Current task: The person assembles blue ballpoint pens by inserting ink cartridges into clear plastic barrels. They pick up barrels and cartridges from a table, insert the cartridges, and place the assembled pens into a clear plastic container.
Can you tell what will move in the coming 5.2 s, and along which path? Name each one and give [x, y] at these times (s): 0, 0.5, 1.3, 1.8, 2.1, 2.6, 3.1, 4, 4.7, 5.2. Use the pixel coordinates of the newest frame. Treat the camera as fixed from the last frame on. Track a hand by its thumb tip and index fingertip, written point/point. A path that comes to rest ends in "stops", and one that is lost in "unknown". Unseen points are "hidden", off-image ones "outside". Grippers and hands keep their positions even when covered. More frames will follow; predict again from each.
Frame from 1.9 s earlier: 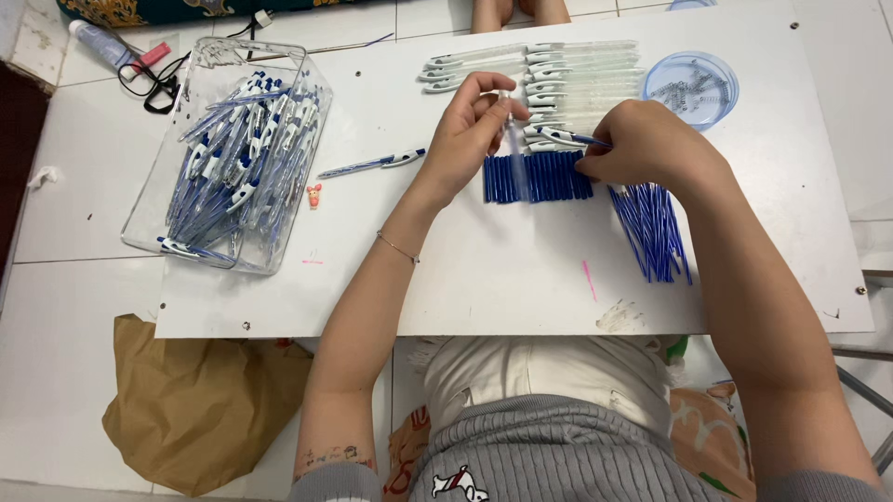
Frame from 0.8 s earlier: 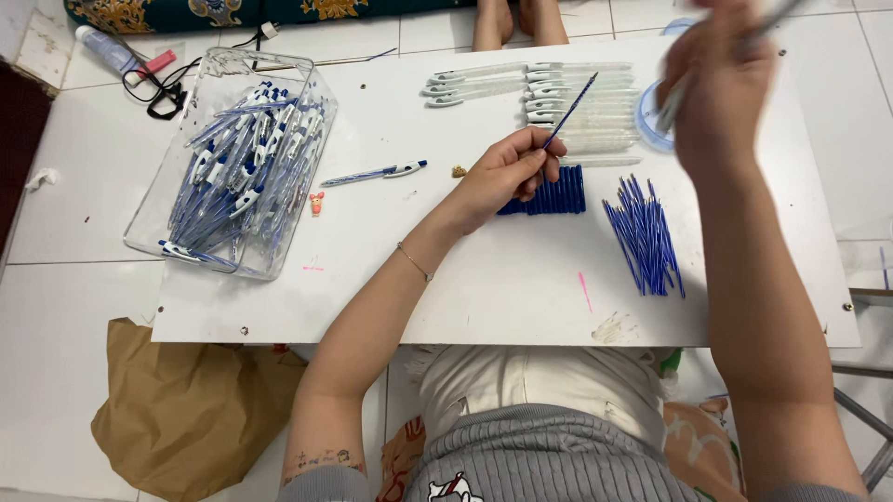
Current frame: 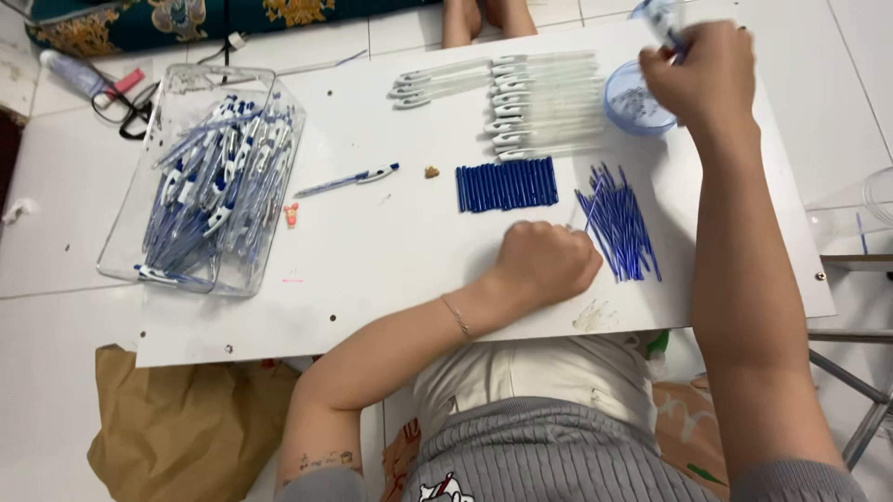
blue and white ballpoint pen: [670, 33] [669, 28] [432, 54] [446, 96] [450, 98] [445, 93] [549, 42] [538, 180] [589, 99] [578, 112]
clear pen barrel with white clip: [630, 79] [653, 89] [414, 97] [408, 121] [416, 104] [417, 102] [431, 101] stops
clear ballpoint pen with white clip: [349, 180] [349, 180] [334, 167] [317, 146] [338, 154] [350, 148] [399, 128] [441, 152] [474, 184] [467, 205]
short blue pen plunger: hidden hidden hidden hidden hidden hidden hidden hidden [507, 134] [508, 154]
left hand: [587, 244]/[561, 266] [531, 181]/[502, 204] [361, 158]/[356, 156] [336, 134]/[324, 123] [353, 148]/[348, 142] [354, 150]/[354, 142] [419, 128]/[423, 119] [463, 162]/[467, 141] [481, 197]/[502, 181] [477, 213]/[501, 152]
right hand: [656, 52]/[671, 81] [664, 39]/[638, 64] [415, 65]/[442, 78] [431, 111]/[437, 100] [443, 107]/[439, 96] [448, 101]/[435, 89] [517, 16]/[490, 74] [474, 143]/[483, 156] [505, 100]/[519, 119] [511, 137]/[524, 147]

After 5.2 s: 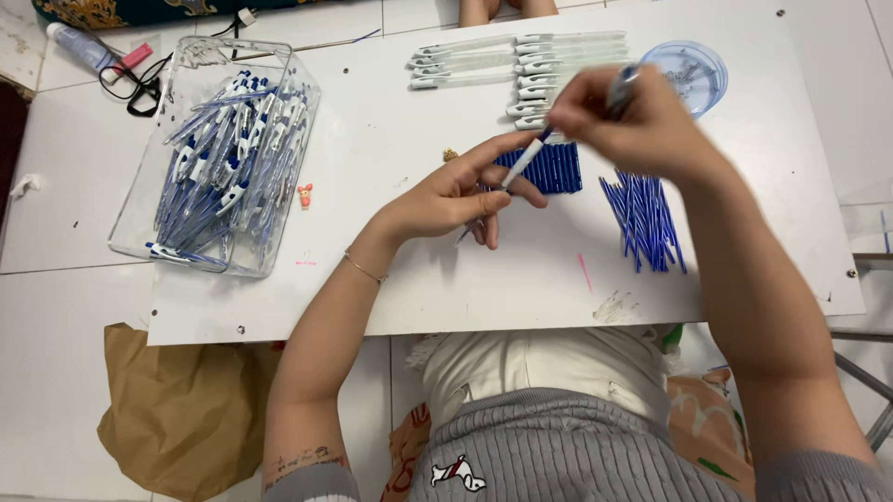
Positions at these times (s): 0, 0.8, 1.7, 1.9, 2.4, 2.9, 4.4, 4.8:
blue and white ballpoint pen: [621, 92] [620, 96] [538, 152] [539, 154] [546, 148] [538, 153] [690, 79] [762, 121]
clear ballpoint pen with white clip: [502, 187] [489, 161] [440, 152] [451, 157] [457, 155] [479, 161] [356, 124] [565, 175]
short blue pen plunger: [544, 135] [543, 119] [456, 173] [464, 175] [473, 174] hidden hidden hidden
thin blue ink cartridge: hidden hidden hidden hidden hidden hidden [588, 55] [690, 63]
left hand: [510, 196]/[536, 133] [490, 173]/[520, 127] [453, 169]/[443, 184] [473, 170]/[455, 181] [467, 168]/[464, 178] [492, 166]/[487, 151] [443, 116]/[438, 122] [620, 186]/[625, 213]
right hand: [548, 117]/[560, 128] [559, 100]/[559, 104] [508, 155]/[498, 138] [508, 156]/[498, 142] [514, 149]/[506, 139] [552, 154]/[497, 140] [634, 81]/[630, 83] [737, 105]/[729, 105]

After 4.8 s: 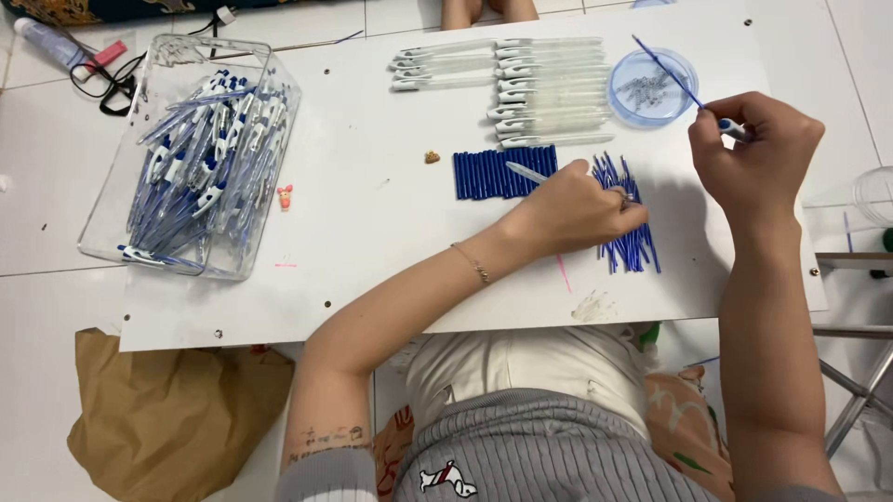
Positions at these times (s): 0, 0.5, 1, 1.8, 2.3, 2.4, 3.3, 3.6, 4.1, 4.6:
blue and white ballpoint pen: [734, 130] [711, 173] [651, 254] [675, 93] [685, 100] [686, 102] [682, 111] [683, 112] [679, 115] [679, 122]
clear ballpoint pen with white clip: [547, 180] [494, 158] [497, 155] [455, 115] [437, 96] [435, 97] [435, 96] [436, 93] [441, 88] [444, 93]
thin blue ink cartridge: [667, 72] [673, 147] [688, 227] [712, 361] stops
left hand: [600, 191]/[605, 217] [596, 156]/[575, 173] [610, 178]/[580, 173] [502, 128]/[518, 107] [447, 86]/[457, 87] [440, 81]/[465, 68] [409, 99]/[404, 95] [411, 98]/[404, 94] [444, 84]/[426, 26] [456, 85]/[451, 38]
right hand: [710, 114]/[703, 114] [695, 163]/[698, 173] [631, 235]/[642, 228] [661, 99]/[671, 88] [680, 103]/[670, 82] [679, 104]/[670, 83] [677, 110]/[664, 92] [676, 114]/[665, 94] [675, 119]/[664, 98] [671, 128]/[662, 104]

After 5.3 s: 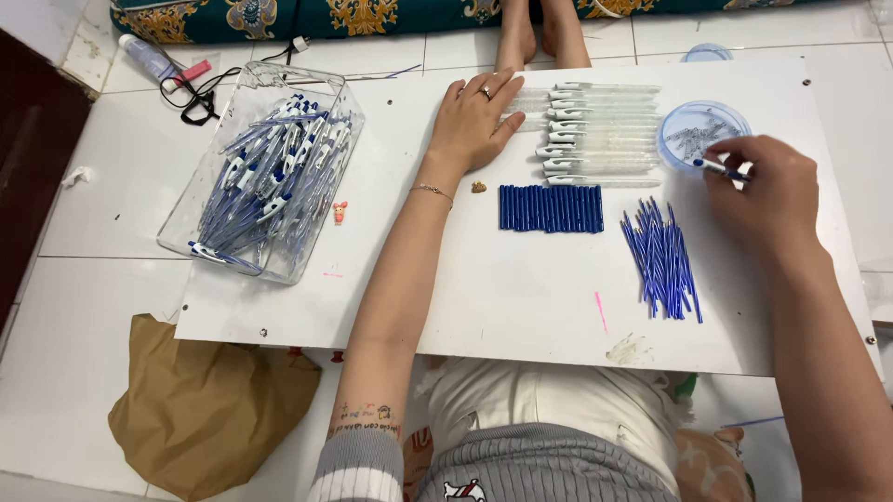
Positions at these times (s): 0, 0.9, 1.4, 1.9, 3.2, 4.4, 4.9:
blue and white ballpoint pen: [724, 170] [583, 87] [588, 86] [600, 79] [725, 146] [710, 166] [707, 171]
left hand: [522, 113]/[520, 79] [522, 109]/[516, 75] [523, 111]/[515, 79] [523, 109]/[516, 79] [281, 152]/[251, 141] [277, 139]/[262, 130] [262, 135]/[244, 118]
right hand: [717, 176]/[709, 150] [603, 91]/[578, 75] [602, 88]/[582, 75] [609, 84]/[591, 70] [712, 116]/[698, 112] [718, 169]/[686, 140] [706, 156]/[682, 143]

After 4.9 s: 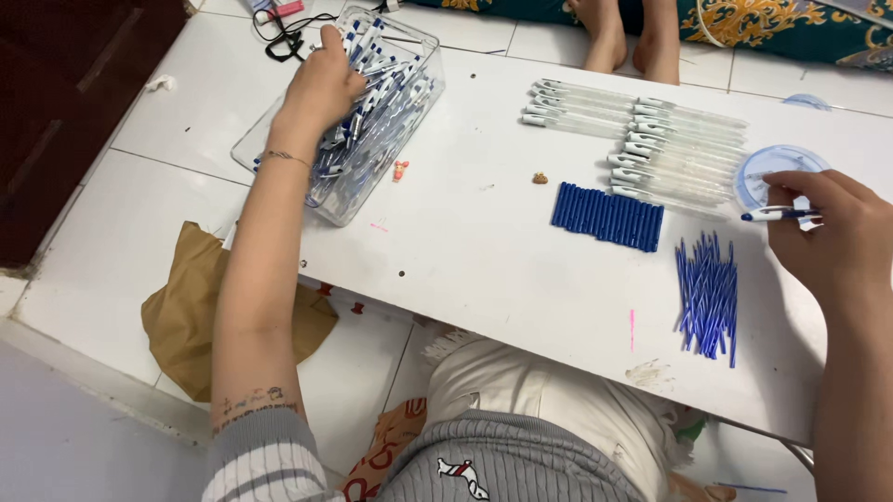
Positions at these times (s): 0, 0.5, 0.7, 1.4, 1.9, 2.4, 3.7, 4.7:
blue and white ballpoint pen: [784, 215] [777, 212] [771, 211] [841, 215] [709, 211] [682, 238] [749, 184] [695, 183]
bunch of blue ballpoint pens: [349, 63] [428, 83] [462, 92] [440, 166] [456, 174] stops
clear ballpoint pen with white clip: hidden hidden hidden hidden [622, 149] [625, 170] [620, 189] [562, 132]
left hand: [351, 75]/[340, 55] outside/[355, 12] [448, 114]/[451, 82] [526, 115]/[524, 102] [645, 159]/[665, 120] [641, 180]/[666, 147] [644, 196]/[672, 179] [577, 125]/[583, 141]
right hand: [789, 199]/[766, 180] [784, 211]/[759, 178] [782, 216]/[754, 179] [830, 158]/[747, 150] [650, 168]/[667, 154] [635, 180]/[648, 184] [673, 158]/[669, 168] [653, 186]/[676, 204]

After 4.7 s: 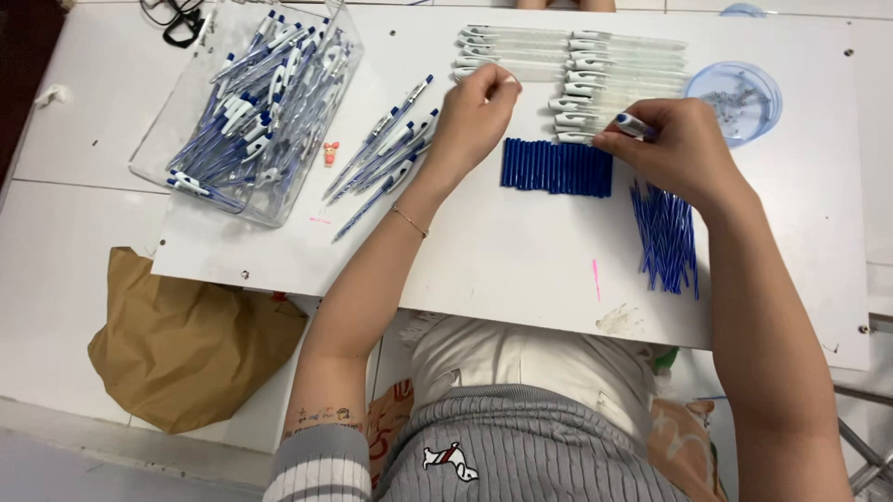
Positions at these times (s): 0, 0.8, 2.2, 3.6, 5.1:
blue and white ballpoint pen: [638, 127] [638, 166] outside [745, 64] [530, 42]
clear ballpoint pen with white clip: [491, 92] [490, 91] [798, 46] [734, 60] [501, 77]
thin blue ink cartridge: hidden hidden [625, 100] [641, 228] hidden
left hand: [506, 82]/[515, 99] [504, 79]/[503, 97] [576, 141]/[583, 141] [668, 268]/[642, 272] [392, 194]/[385, 184]
right hand: [596, 137]/[621, 152] [612, 199]/[631, 175] [878, 12]/[832, 32] [728, 67]/[747, 112] [518, 63]/[525, 41]

